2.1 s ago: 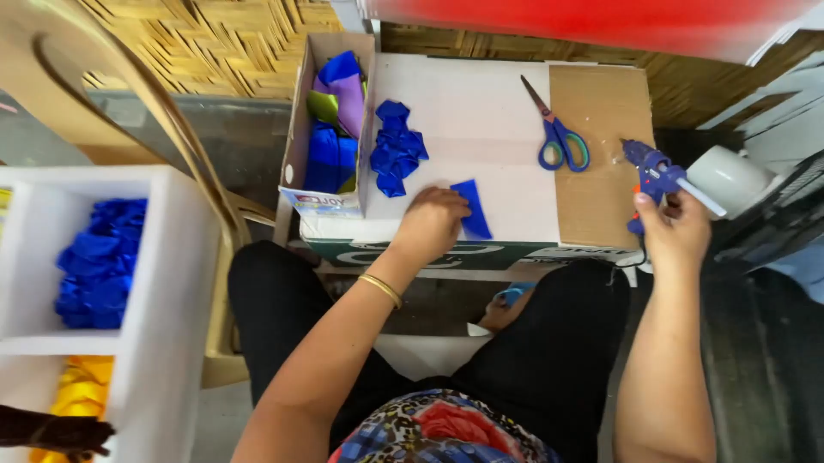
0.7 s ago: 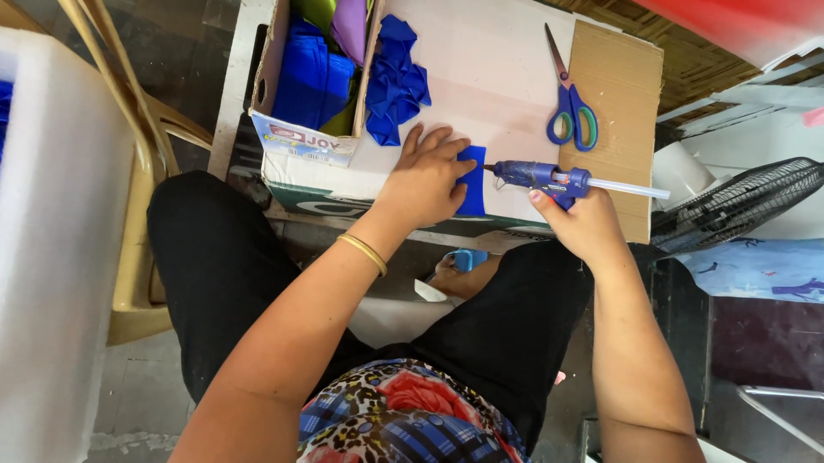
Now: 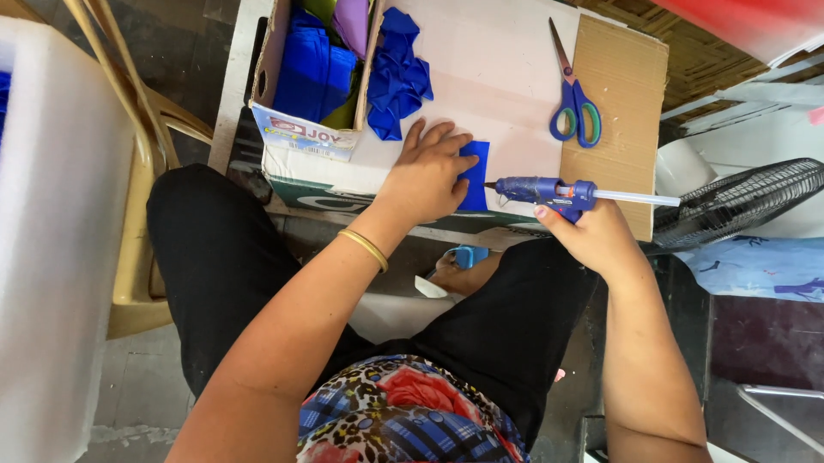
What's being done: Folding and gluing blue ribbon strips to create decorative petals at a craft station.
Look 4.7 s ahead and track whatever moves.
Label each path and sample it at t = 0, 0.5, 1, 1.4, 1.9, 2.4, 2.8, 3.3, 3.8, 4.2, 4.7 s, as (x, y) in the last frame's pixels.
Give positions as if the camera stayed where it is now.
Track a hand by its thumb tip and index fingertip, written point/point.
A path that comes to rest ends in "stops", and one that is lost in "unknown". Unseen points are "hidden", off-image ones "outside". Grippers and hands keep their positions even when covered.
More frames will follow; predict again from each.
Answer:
blue hot glue gun: (556, 194) (560, 206) (670, 158) (658, 162) stops
left hand: (464, 184)/(475, 161) (464, 184)/(475, 161) (466, 181)/(475, 176) (461, 194)/(464, 185) (470, 187)/(466, 183) (470, 186)/(465, 182) (468, 184)/(467, 173) (469, 186)/(477, 144) (469, 184)/(478, 161) stops
right hand: (535, 205)/(556, 207) (535, 217)/(559, 219) (648, 165)/(645, 165) (670, 211)/(694, 208) (478, 228)/(482, 204) (473, 229)/(484, 199) (495, 216)/(502, 179) (493, 151)/(490, 141) (500, 160)/(494, 156) (504, 164)/(493, 167) (487, 220)/(489, 200)

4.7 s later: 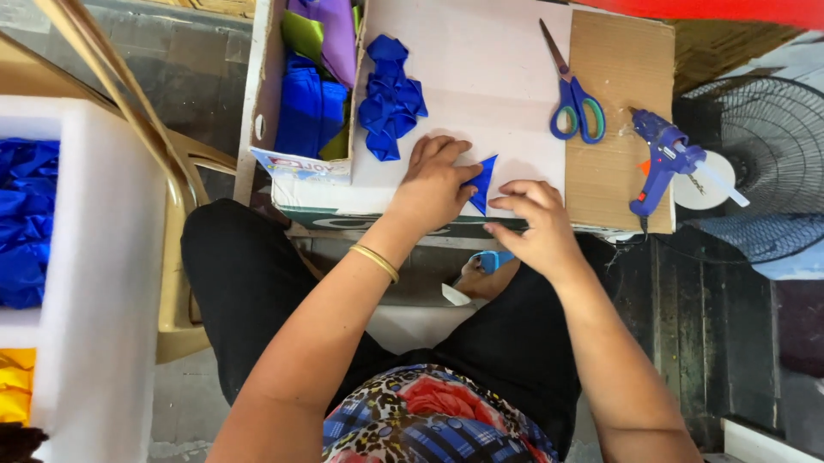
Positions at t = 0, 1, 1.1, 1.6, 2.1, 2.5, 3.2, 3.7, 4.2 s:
blue ribbon strip: (482, 184) (483, 178) (483, 177) (480, 181) (477, 184) (476, 185) (476, 183) (508, 234) (548, 290)
left hand: (472, 191)/(478, 171) (475, 190)/(479, 172) (476, 194)/(478, 172) (473, 196)/(478, 171) (472, 197)/(475, 175) (473, 196)/(473, 175) (471, 178)/(473, 166) (502, 245)/(490, 229) (553, 279)/(546, 283)
right hand: (490, 225)/(489, 205) (483, 193)/(489, 193) (482, 194)/(485, 195) (506, 164)/(506, 149) (489, 171)/(492, 164) (490, 186)/(487, 180) (500, 197)/(485, 184) (524, 240)/(547, 190) (545, 290)/(569, 237)

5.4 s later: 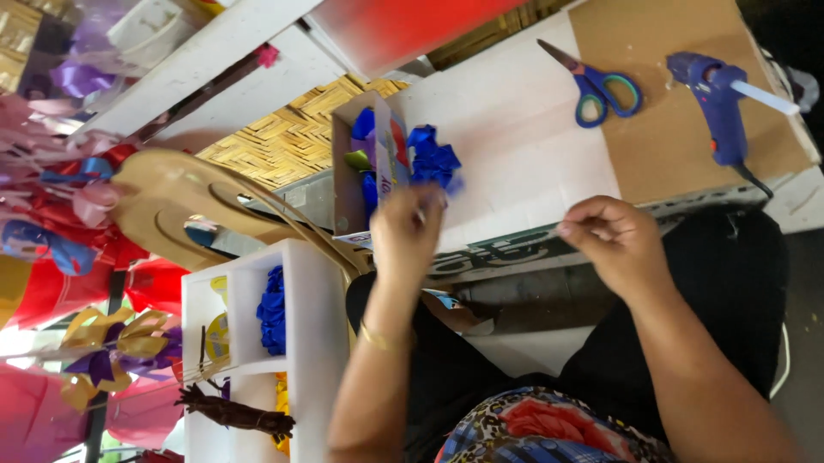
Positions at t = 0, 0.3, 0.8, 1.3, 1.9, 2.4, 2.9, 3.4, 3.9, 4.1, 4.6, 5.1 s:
left hand: (438, 195)/(440, 198) (414, 154)/(414, 149) (502, 243)/(500, 226) (504, 291)/(508, 281) (504, 286)/(504, 287) (478, 305)/(476, 310) (518, 307)/(510, 271) (491, 291)/(495, 278) (500, 297)/(509, 291) (501, 301)/(509, 296) (490, 295)/(495, 297) (506, 335)/(500, 335)
right hand: (560, 229)/(565, 215) (565, 209)/(559, 222) (621, 225)/(513, 236) (619, 349)/(508, 268) (578, 380)/(503, 271) (675, 261)/(515, 265) (675, 261)/(516, 284) (676, 262)/(519, 289) (666, 271)/(519, 298) (665, 277)/(520, 304) (645, 310)/(502, 302) (659, 289)/(517, 292)

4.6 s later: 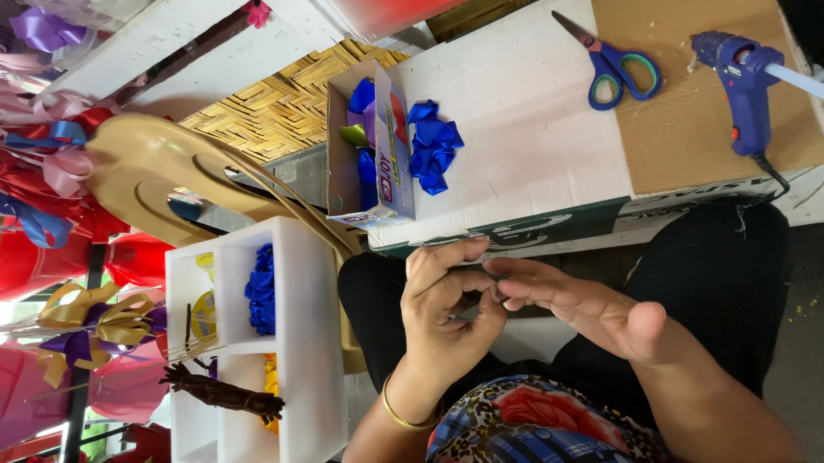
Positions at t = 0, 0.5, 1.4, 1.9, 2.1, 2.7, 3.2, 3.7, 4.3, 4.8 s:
left hand: (491, 283)/(496, 285) (509, 327)/(501, 326) (506, 341)/(506, 334) (513, 343)/(521, 339) (517, 343)/(513, 335) (513, 332)/(508, 331) (501, 317)/(480, 344) (498, 354)/(501, 345) (519, 380)/(515, 373) (523, 377)/(520, 364)
right hand: (658, 306)/(502, 290) (674, 284)/(521, 282) (524, 353)/(547, 326) (518, 356)/(536, 321) (514, 352)/(536, 322) (510, 341)/(538, 317) (500, 338)/(533, 314) (498, 358)/(520, 323) (515, 373)/(518, 342) (514, 371)/(522, 338)

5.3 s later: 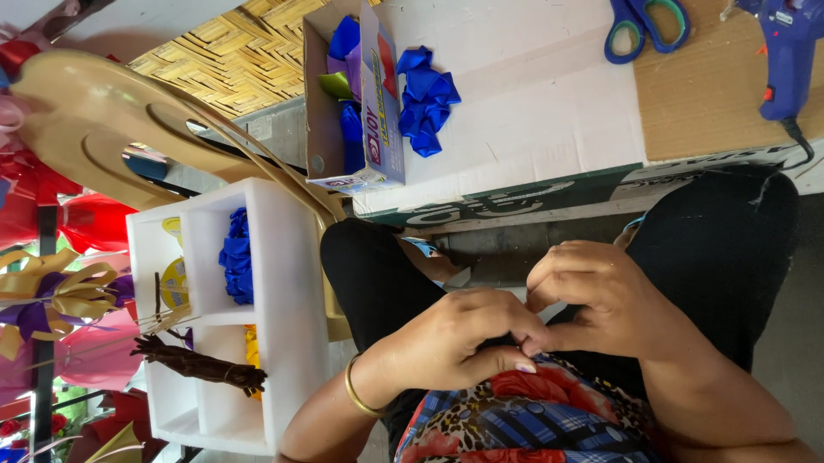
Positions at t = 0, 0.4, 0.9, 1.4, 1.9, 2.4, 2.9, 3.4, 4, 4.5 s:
left hand: (533, 364)/(541, 346) (533, 357)/(521, 349) (519, 345)/(531, 341) (525, 342)/(518, 340) (535, 338)/(512, 340) (526, 337)/(516, 335) (536, 333)/(511, 340) (525, 334)/(509, 333) (532, 325)/(506, 335) (509, 337)/(502, 310)
right hand: (524, 348)/(527, 321) (527, 348)/(531, 313) (530, 358)/(532, 318) (525, 358)/(528, 321) (527, 359)/(526, 328) (525, 357)/(528, 325) (523, 356)/(526, 325) (519, 354)/(524, 320) (513, 350)/(525, 324) (554, 318)/(532, 297)

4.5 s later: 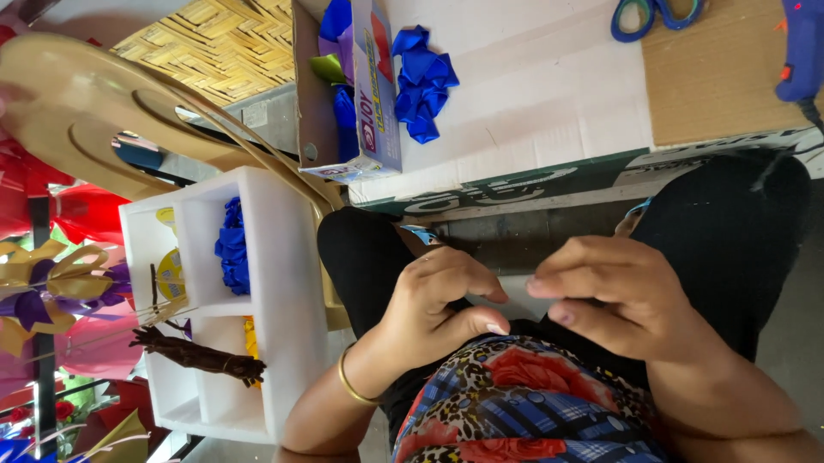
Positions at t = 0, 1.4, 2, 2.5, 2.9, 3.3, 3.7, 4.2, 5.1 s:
left hand: (506, 331)/(499, 303) (508, 344)/(494, 337) (518, 352)/(510, 336) (519, 343)/(504, 326) (468, 339)/(470, 310) (329, 158)/(326, 151) (363, 119)/(371, 119) (360, 125)/(370, 131) (367, 133)/(382, 130)
right hand: (553, 311)/(530, 290) (530, 356)/(520, 334) (523, 356)/(520, 346) (528, 332)/(518, 327) (533, 334)/(529, 353) (584, 309)/(590, 307) (681, 327)/(757, 310) (526, 137)/(568, 72) (499, 277)/(490, 278)

